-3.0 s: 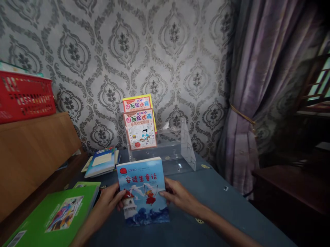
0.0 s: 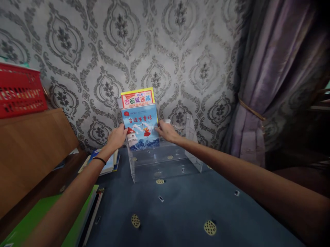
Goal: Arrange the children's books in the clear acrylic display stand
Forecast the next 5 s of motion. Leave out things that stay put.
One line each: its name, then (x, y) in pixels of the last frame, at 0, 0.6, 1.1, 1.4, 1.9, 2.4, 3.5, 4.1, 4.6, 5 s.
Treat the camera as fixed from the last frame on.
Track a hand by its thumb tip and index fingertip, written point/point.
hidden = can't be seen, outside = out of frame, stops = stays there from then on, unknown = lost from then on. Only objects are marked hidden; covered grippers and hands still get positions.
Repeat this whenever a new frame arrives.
left hand: (126, 129)/(126, 130) (125, 125)/(126, 131) (126, 125)/(127, 131) (126, 124)/(126, 132) (126, 125)/(125, 133) (125, 126)/(125, 134) (127, 121)/(127, 129) (126, 121)/(127, 127) (125, 112)/(125, 117) (125, 113)/(124, 117)
right hand: (155, 128)/(156, 127) (156, 128)/(158, 127) (157, 128)/(157, 130) (156, 126)/(157, 129) (156, 127)/(157, 130) (157, 128)/(158, 132) (153, 124)/(156, 129) (153, 124)/(155, 130) (153, 119)/(156, 126) (153, 121)/(156, 121)

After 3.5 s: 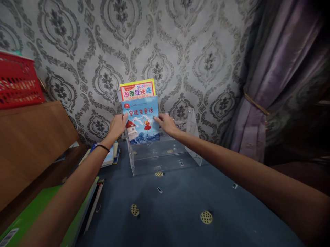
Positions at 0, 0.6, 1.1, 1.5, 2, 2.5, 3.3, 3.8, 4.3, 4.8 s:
left hand: (127, 114)/(126, 122) (126, 114)/(126, 120) (124, 104)/(125, 110) (124, 105)/(124, 110) (131, 120)/(130, 123) (129, 123)/(125, 116) (129, 120)/(129, 125) (128, 109)/(126, 117) (130, 109)/(127, 117) (130, 111)/(129, 119)
right hand: (153, 117)/(156, 122) (154, 118)/(155, 124) (154, 112)/(156, 119) (154, 115)/(156, 115) (154, 118)/(156, 119) (158, 121)/(157, 119) (157, 121)/(157, 118) (156, 113)/(158, 115) (158, 115)/(158, 116) (151, 135)/(148, 133)

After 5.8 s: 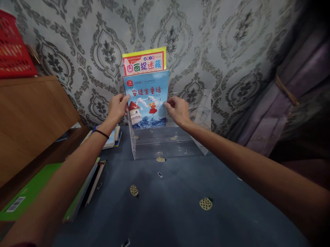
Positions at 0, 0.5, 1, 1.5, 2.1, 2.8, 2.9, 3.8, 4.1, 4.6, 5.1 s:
left hand: (129, 95)/(127, 102) (127, 95)/(126, 101) (127, 94)/(126, 102) (127, 94)/(127, 102) (127, 97)/(128, 101) (126, 97)/(127, 104) (126, 97)/(127, 104) (127, 97)/(127, 103) (127, 97)/(128, 101) (125, 95)/(127, 99) (113, 80)/(121, 89)
right hand: (165, 104)/(165, 105) (164, 102)/(165, 106) (165, 102)/(165, 108) (164, 101)/(165, 109) (164, 105)/(165, 109) (165, 108)/(165, 111) (165, 109)/(165, 111) (166, 109)/(166, 111) (167, 107)/(166, 105) (169, 102)/(166, 100) (176, 85)/(170, 82)

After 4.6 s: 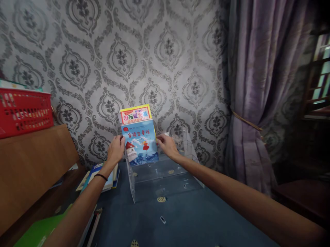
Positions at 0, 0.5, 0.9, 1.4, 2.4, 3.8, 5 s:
green Journey to the West book: (40, 232) (40, 232) (40, 232) (40, 232) outside outside (45, 246)
left hand: (123, 138)/(124, 140) (114, 128)/(119, 133) (113, 130)/(120, 132) (103, 137)/(110, 140) (36, 230)/(37, 222) outside outside/(63, 241)
right hand: (158, 140)/(155, 138) (160, 128)/(155, 125) (161, 130)/(155, 127) (154, 148)/(153, 147) outside outside outside/(71, 230)

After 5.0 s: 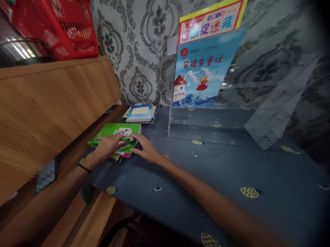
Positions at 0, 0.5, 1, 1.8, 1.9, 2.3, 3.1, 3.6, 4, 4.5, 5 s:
green Journey to the West book: (116, 135) (116, 132) (140, 124) (187, 169) (185, 169) (183, 169) (183, 170) (184, 171) (177, 171) (165, 169) (166, 168)
left hand: (124, 142)/(122, 139) (130, 131)/(124, 133) (152, 112)/(142, 120) (162, 135)/(164, 136) (161, 139)/(161, 137) (162, 148)/(165, 143) (161, 148)/(166, 142) (162, 148)/(166, 143) (162, 146)/(169, 142) (166, 149)/(178, 144) (170, 151)/(172, 144)
right hand: (129, 150)/(127, 134) (137, 139)/(135, 131) (156, 137)/(156, 134) (193, 144)/(190, 146) (191, 146)/(189, 149) (185, 154)/(179, 149) (188, 153)/(186, 144) (193, 150)/(191, 142) (199, 154)/(197, 152) (191, 162)/(185, 158) (180, 152)/(173, 143)

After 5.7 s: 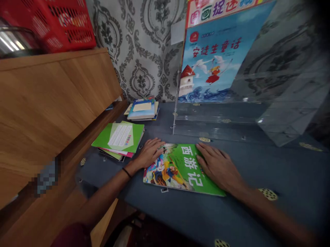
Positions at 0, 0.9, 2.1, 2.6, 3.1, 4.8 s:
green Journey to the West book: (179, 167) (181, 166) (178, 163) (178, 164) (176, 166) (190, 170)
left hand: (163, 151)/(165, 144) (159, 145)/(165, 143) (158, 148)/(160, 140) (161, 140)/(161, 137) (160, 140)/(162, 142) unknown
right hand: (197, 156)/(193, 146) (150, 181)/(142, 174) unknown

